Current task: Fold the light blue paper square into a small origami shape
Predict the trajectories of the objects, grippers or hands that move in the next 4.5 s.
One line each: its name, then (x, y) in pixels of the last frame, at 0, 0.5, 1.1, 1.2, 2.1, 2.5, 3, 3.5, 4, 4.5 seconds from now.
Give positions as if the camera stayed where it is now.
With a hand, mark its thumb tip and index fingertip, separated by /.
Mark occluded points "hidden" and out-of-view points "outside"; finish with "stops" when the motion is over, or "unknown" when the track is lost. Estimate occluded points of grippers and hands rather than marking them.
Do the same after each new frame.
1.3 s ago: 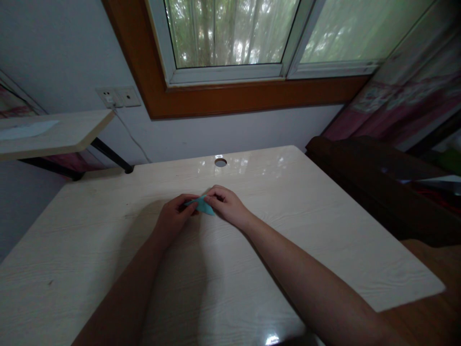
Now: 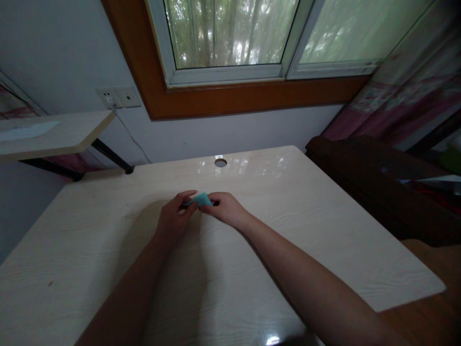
light blue paper square: (202, 200) (189, 193) (202, 201) (202, 201) (201, 204) (195, 200) (193, 196) (196, 194) (199, 190) (195, 196)
left hand: (196, 205)/(195, 193) (185, 196)/(179, 186) (196, 205)/(194, 194) (198, 205)/(196, 196) (201, 211)/(202, 197) (198, 206)/(196, 191) (196, 204)/(191, 188) (192, 201)/(186, 186) (178, 192)/(170, 182) (194, 204)/(189, 190)
right hand: (200, 208)/(201, 209) (205, 200)/(203, 201) (204, 198)/(204, 199) (205, 198)/(204, 200) (205, 199)/(203, 201) (203, 200)/(202, 200) (202, 203)/(203, 206) (204, 200)/(205, 204) (208, 197)/(207, 201) (203, 201)/(204, 204)

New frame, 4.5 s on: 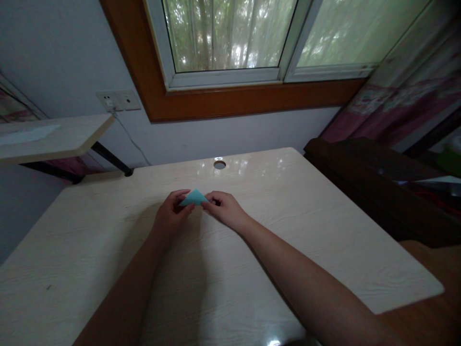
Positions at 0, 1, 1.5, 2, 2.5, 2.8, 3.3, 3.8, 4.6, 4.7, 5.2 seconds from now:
light blue paper square: (194, 198) (195, 199) (192, 197) (200, 204) (200, 207) (201, 208) (202, 210) (204, 207) (199, 202) stops
left hand: (194, 206)/(189, 192) (194, 206)/(190, 192) (191, 203)/(187, 191) (196, 206)/(197, 198) (196, 207)/(198, 198) (196, 208)/(199, 200) (197, 209)/(201, 203) (195, 211)/(198, 203) (193, 207)/(194, 206) stops
right hand: (203, 203)/(203, 206) (204, 206)/(205, 208) (207, 196)/(205, 195) (204, 202)/(202, 203) (203, 204)/(201, 206) (204, 202)/(202, 205) (204, 204)/(203, 205) (209, 197)/(208, 201) (206, 199)/(204, 196) (204, 203)/(202, 198) (206, 199)/(207, 201)

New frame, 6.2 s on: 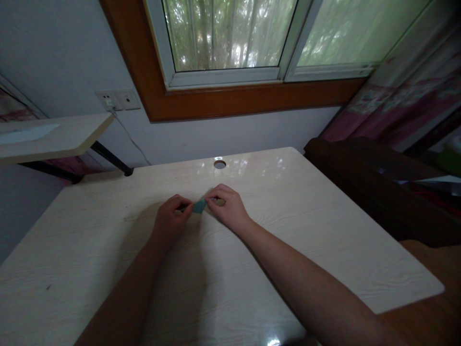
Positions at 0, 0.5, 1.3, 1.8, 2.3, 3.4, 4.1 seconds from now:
light blue paper square: (199, 206) (197, 204) (205, 197) (204, 197) (201, 208) (195, 205) (195, 211)
left hand: (192, 206)/(192, 208) (189, 204)/(189, 206) (185, 202)/(187, 206) (187, 200)/(189, 198) (196, 208)/(196, 212) (188, 204)/(190, 207) (190, 207)/(193, 210)
right hand: (208, 200)/(206, 202) (206, 198)/(205, 200) (216, 189)/(218, 197) (214, 191)/(216, 199) (203, 205)/(201, 202) (216, 194)/(214, 194) (202, 207)/(200, 208)

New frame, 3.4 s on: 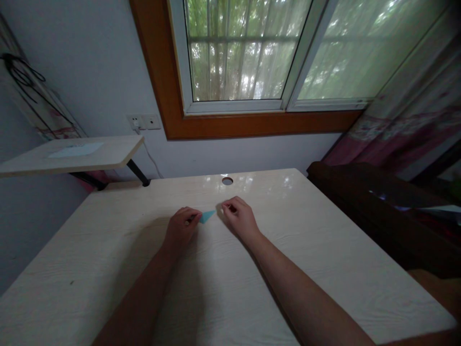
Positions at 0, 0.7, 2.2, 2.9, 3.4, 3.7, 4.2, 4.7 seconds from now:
light blue paper square: (206, 216) (206, 222) (216, 216) (219, 224) (216, 219) (219, 218) (230, 204) (221, 214)
left hand: (200, 215)/(201, 218) (202, 218)/(204, 221) (208, 216)/(210, 213) (215, 224)/(216, 226) (210, 219)/(208, 224) (212, 219)/(211, 223) (206, 214)/(208, 219) (211, 217)/(211, 221)
right hand: (224, 208)/(222, 208) (213, 218)/(210, 220) (226, 212)/(224, 214) (222, 223)/(218, 223) (237, 205)/(233, 208) (225, 216)/(226, 221) (240, 200)/(239, 206) (229, 209)/(227, 214)

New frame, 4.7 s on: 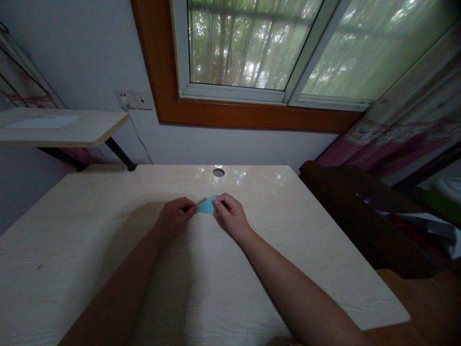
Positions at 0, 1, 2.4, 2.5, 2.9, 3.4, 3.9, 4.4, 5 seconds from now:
left hand: (196, 209)/(195, 212) (194, 205)/(199, 204) (195, 207)/(194, 199) (195, 206)/(194, 198) (198, 208)/(197, 204) (198, 208)/(197, 207) (201, 210)/(200, 209) (200, 209)/(199, 209) (192, 201)/(191, 204)
right hand: (216, 202)/(213, 206) (212, 207)/(208, 209) (215, 203)/(213, 208) (214, 203)/(214, 205) (207, 213)/(205, 200) (208, 210)/(205, 205) (205, 212)/(204, 207) (210, 208)/(207, 207) (224, 196)/(221, 197)

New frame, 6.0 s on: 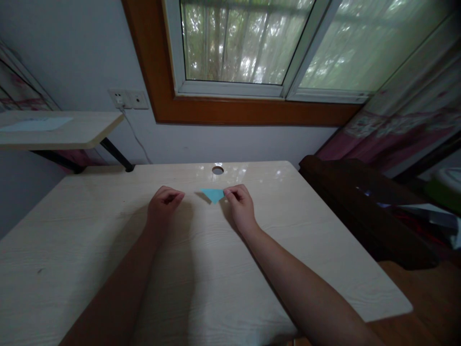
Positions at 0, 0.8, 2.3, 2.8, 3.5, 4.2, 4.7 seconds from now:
light blue paper square: (213, 195) (207, 204) (200, 216) (195, 207) (202, 199) (202, 202) (202, 204)
left hand: (183, 195)/(182, 197) (200, 210)/(203, 198) (200, 213)/(192, 220) (196, 206)/(195, 209) (192, 206)/(198, 201) (197, 209)/(195, 208) (197, 208)/(194, 205)
right hand: (227, 191)/(225, 194) (218, 197)/(217, 200) (208, 207)/(207, 210) (212, 209)/(202, 206) (215, 205)/(209, 202) (208, 208)/(208, 210) (207, 210)/(207, 210)

